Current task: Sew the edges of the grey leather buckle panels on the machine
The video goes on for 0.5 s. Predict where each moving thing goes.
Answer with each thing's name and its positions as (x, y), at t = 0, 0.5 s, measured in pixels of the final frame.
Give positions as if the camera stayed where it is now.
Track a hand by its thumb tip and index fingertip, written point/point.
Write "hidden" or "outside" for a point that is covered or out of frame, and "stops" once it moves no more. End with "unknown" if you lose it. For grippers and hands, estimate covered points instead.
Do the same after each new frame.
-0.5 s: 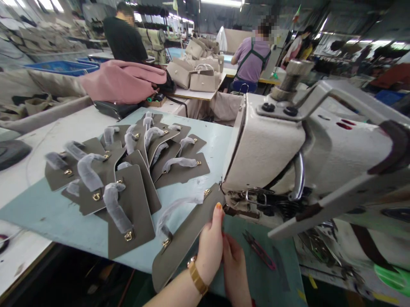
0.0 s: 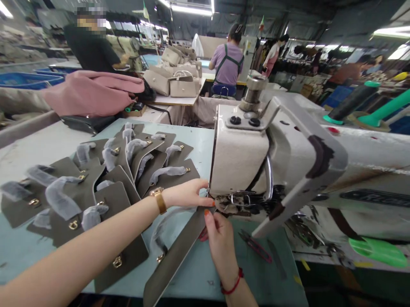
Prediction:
grey leather panel with wrapped handle and gold buckles: (179, 249) (191, 259)
left hand: (214, 200)/(211, 199) (217, 204)/(215, 210)
right hand: (206, 211)/(203, 228) (211, 215)/(214, 234)

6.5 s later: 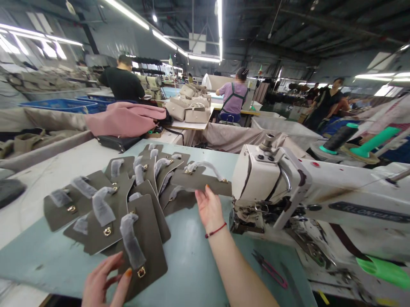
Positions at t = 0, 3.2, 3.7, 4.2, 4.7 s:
grey leather panel with wrapped handle and gold buckles: (202, 180) (225, 184) (225, 184) hidden hidden
grey leather panel with wrapped handle and gold buckles: (141, 243) (180, 249) (203, 215) (221, 197) (222, 198)
left hand: (131, 270)/(124, 256) (178, 252)/(193, 247) (217, 230)/(212, 225) (230, 205)/(227, 203) (232, 208)/(229, 203)
right hand: (208, 185)/(207, 187) outside/(186, 303) (225, 251)/(229, 277) (234, 225)/(233, 247) (235, 224)/(235, 247)

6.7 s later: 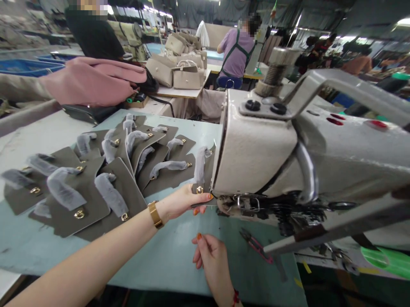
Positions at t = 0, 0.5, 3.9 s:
grey leather panel with wrapped handle and gold buckles: (203, 173) (202, 172) (184, 207)
left hand: (213, 196)/(205, 206) (211, 198)/(211, 202) (186, 277)/(192, 247)
right hand: (198, 235)/(191, 249) (197, 237)/(190, 248) (245, 235)/(242, 227)

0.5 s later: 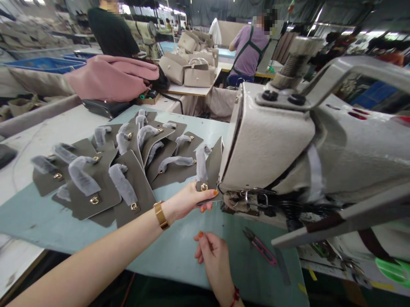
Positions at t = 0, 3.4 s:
grey leather panel with wrapped handle and gold buckles: (208, 169) (190, 201)
left hand: (217, 195)/(216, 199) (189, 269)/(196, 241)
right hand: (201, 231)/(193, 241) (249, 234)/(247, 226)

